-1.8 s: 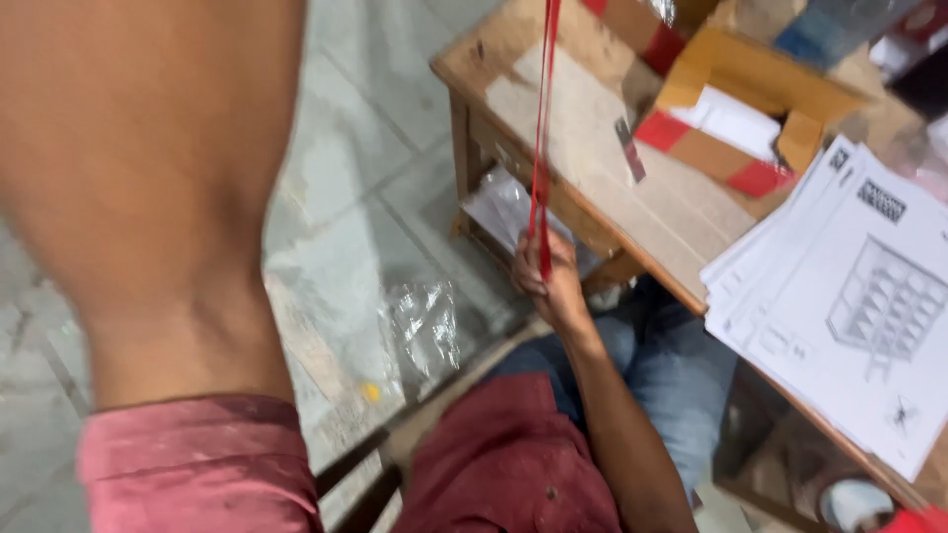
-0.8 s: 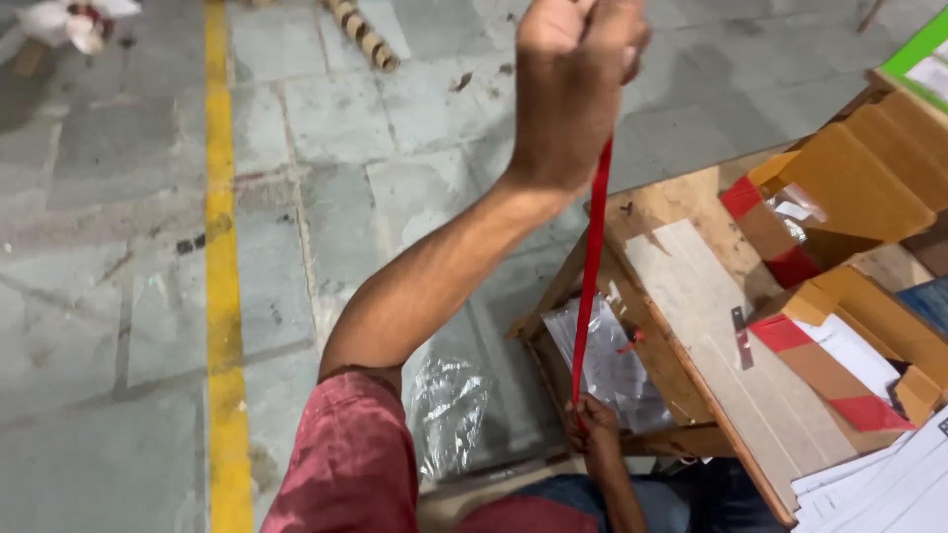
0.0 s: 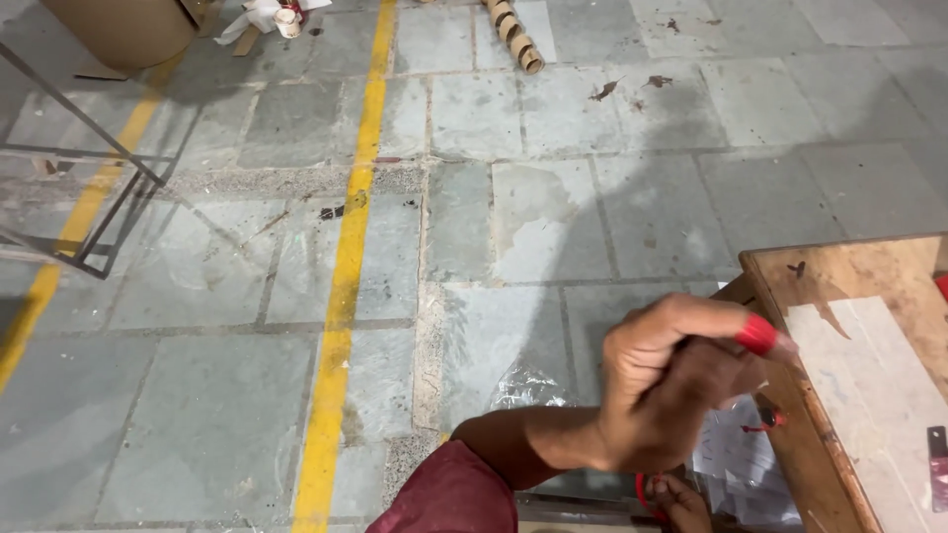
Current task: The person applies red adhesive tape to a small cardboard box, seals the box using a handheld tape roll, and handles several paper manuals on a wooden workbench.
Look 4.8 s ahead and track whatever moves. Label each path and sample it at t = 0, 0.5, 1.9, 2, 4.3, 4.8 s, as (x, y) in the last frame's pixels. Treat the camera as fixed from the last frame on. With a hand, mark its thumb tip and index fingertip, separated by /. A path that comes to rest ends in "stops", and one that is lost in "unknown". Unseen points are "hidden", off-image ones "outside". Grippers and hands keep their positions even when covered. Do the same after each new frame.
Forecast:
red satin ribbon: (755, 336) (622, 361) (723, 486) outside outside outside
left hand: (723, 339)/(750, 338) (578, 257)/(605, 257) (681, 423)/(711, 430) (763, 511)/(802, 527) outside outside
right hand: (656, 478)/(646, 483) (673, 480)/(665, 478) (693, 528)/(690, 507) outside/(718, 512) unknown

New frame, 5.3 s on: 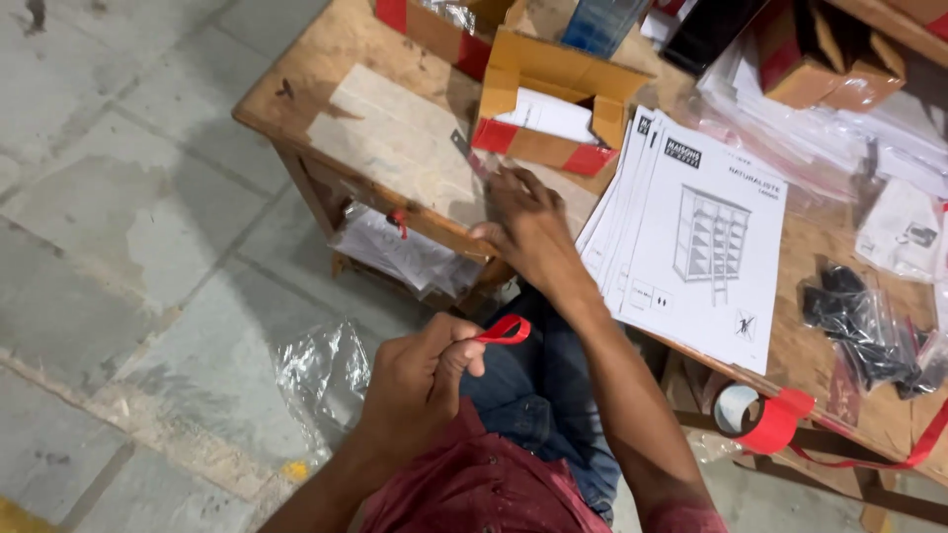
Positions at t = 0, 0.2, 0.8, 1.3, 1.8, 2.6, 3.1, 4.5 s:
red satin ribbon: (501, 332) (481, 331) (464, 306) (461, 311) (464, 316) (486, 321) (479, 327) (445, 284)
metal cutter blade: (468, 152) (461, 160) (472, 231) (487, 322) (476, 327) (449, 328) (458, 328) (536, 233)
left hand: (473, 341)/(473, 344) (460, 339)/(461, 340) (439, 318)/(442, 325) (439, 318)/(445, 322) (441, 323)/(449, 325) (456, 328)/(461, 330) (459, 329)/(463, 333) (434, 301)/(434, 306)
right hand: (475, 229)/(493, 188) (445, 236)/(485, 168) (502, 280)/(500, 247) (531, 319)/(528, 311) (523, 321)/(519, 310) (510, 329)/(508, 319) (510, 323)/(501, 316) (570, 250)/(569, 247)

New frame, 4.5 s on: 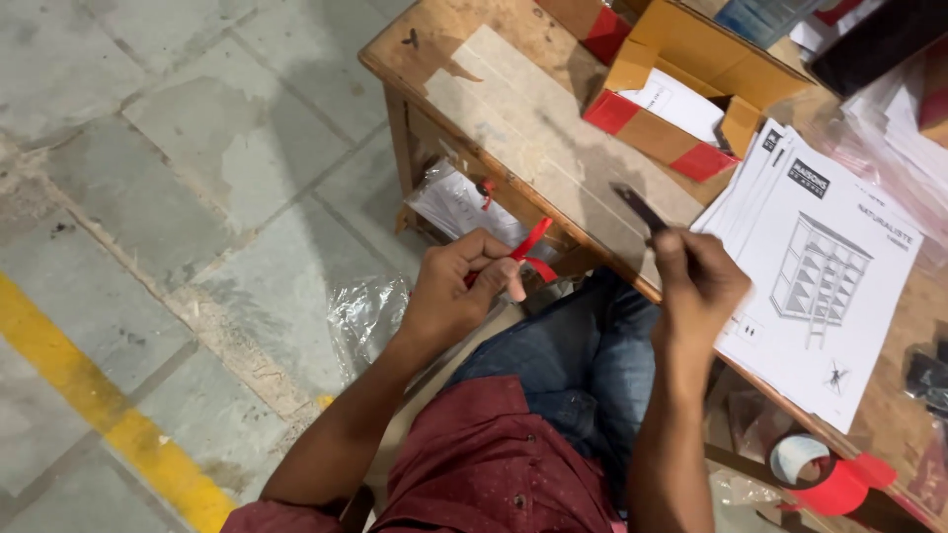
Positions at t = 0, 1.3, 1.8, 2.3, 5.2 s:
red satin ribbon: (527, 249) (588, 261) (644, 268) (694, 296) (733, 310)
red satin ribbon: hidden (919, 301) outside outside outside
metal cutter blade: (641, 210) (708, 218) stops
left hand: (514, 264)/(512, 270) (564, 281)/(564, 290) (614, 295)/(613, 297) (685, 306)/(679, 310) (879, 252)/outside
right hand: (664, 236)/(663, 232) outside outside (701, 297)/(692, 281) (748, 342)/(734, 318)

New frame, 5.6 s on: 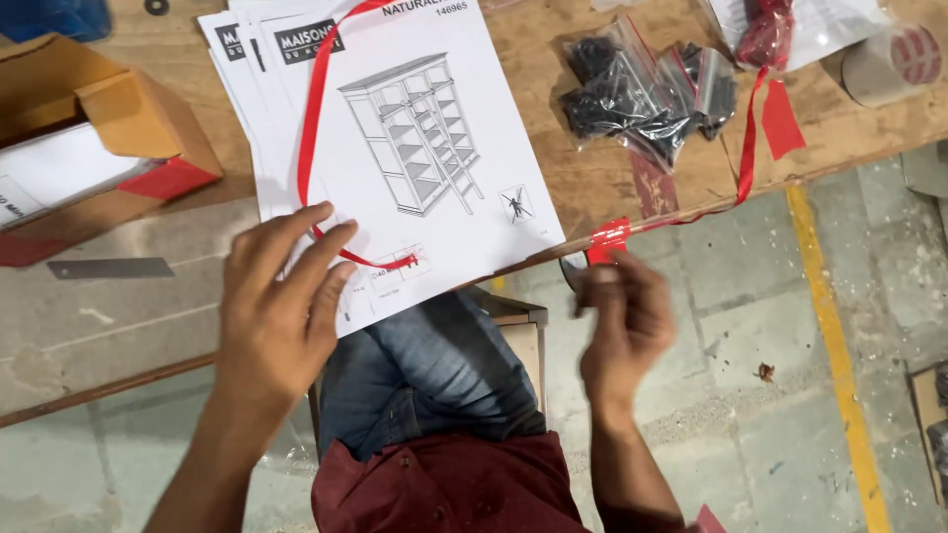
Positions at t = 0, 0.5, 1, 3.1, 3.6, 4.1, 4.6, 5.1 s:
red satin ribbon: (310, 126) (287, 131) stops
red tape roll: (584, 268) (592, 261) (604, 279) (642, 287) (607, 249) (608, 249) (532, 298) (532, 298)
short strip of red tape: hidden hidden hidden hidden hidden hidden (408, 359) (430, 336)
left hand: (346, 268)/(347, 226) (416, 298)/(420, 265) (442, 320)/(447, 286) unknown
right hand: (588, 276)/(596, 251) (615, 237)/(623, 220) (626, 237)/(631, 236) (700, 283)/(698, 274) (647, 216)/(645, 187) (645, 200)/(679, 161) (574, 281)/(618, 232) (446, 344)/(455, 330)

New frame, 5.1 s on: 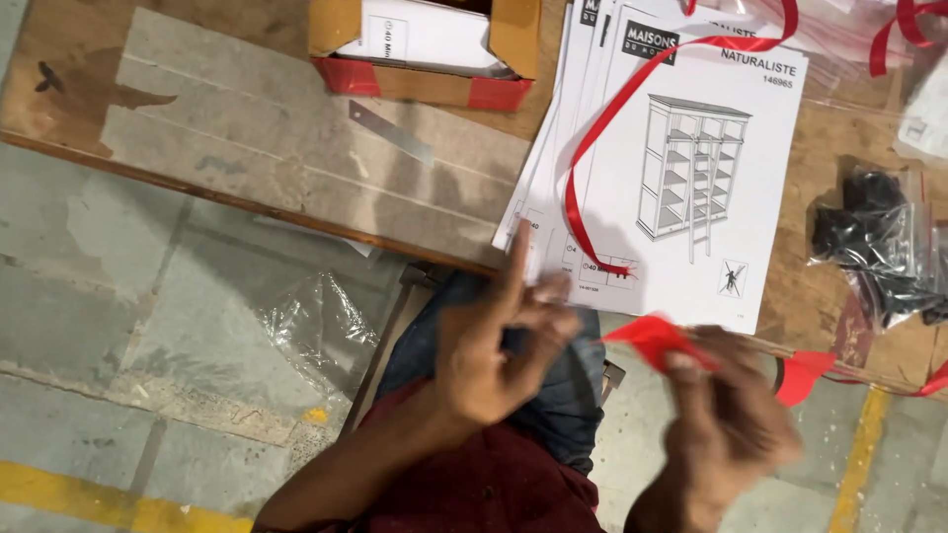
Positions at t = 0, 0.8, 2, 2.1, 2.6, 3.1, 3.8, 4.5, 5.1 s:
red satin ribbon: (622, 96) (589, 60) (490, 175) (489, 175) (482, 179) (482, 184) (489, 171) stops
short strip of red tape: (656, 342) (728, 328) (492, 99) (485, 98) (485, 89) (479, 95) (468, 98) (452, 96) (450, 91)
left hand: (574, 318)/(559, 258) (469, 161)/(455, 144) (439, 88)/(433, 63) (440, 86)/(432, 61) (439, 76)/(435, 43) (434, 79)/(443, 46) (434, 58)/(438, 38) (423, 62)/(436, 33) (426, 67)/(437, 40)
right hand: (671, 357)/(685, 349) (762, 347)/(757, 347) (494, 105)/(507, 90) (482, 104)/(496, 89) (480, 103)/(494, 90) (484, 102)/(496, 95) (499, 100)/(493, 75) (478, 89)/(480, 58) (471, 92)/(481, 54)

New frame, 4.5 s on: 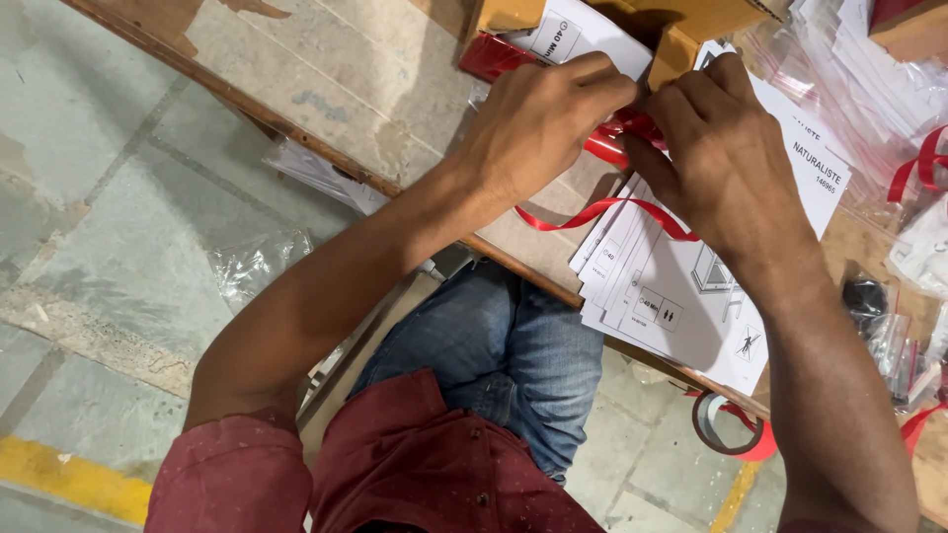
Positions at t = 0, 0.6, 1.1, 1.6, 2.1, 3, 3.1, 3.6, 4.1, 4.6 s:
red satin ribbon: (590, 212) (590, 215) (593, 214) (602, 212) (605, 212) (610, 209) (612, 207) (613, 200) (611, 200) (598, 208)
short strip of red tape: (610, 145) (609, 140) (614, 137) (644, 134) (659, 118) (673, 112) (681, 111) (671, 102) (678, 104) (663, 127)
left hand: (594, 106)/(624, 88) (594, 111)/(622, 94) (596, 118)/(626, 98) (611, 116)/(638, 69) (613, 119)/(632, 75) (632, 118)/(619, 75) (652, 118)/(624, 71) (639, 92)/(633, 51) (624, 120)/(639, 92) (582, 120)/(609, 96)
right hand: (635, 147)/(657, 124) (621, 146)/(655, 120) (630, 140)/(661, 118) (630, 145)/(662, 111) (641, 143)/(667, 103) (628, 153)/(713, 47) (632, 150)/(682, 67) (655, 106)/(659, 87) (666, 75)/(648, 83) (660, 127)/(668, 95)

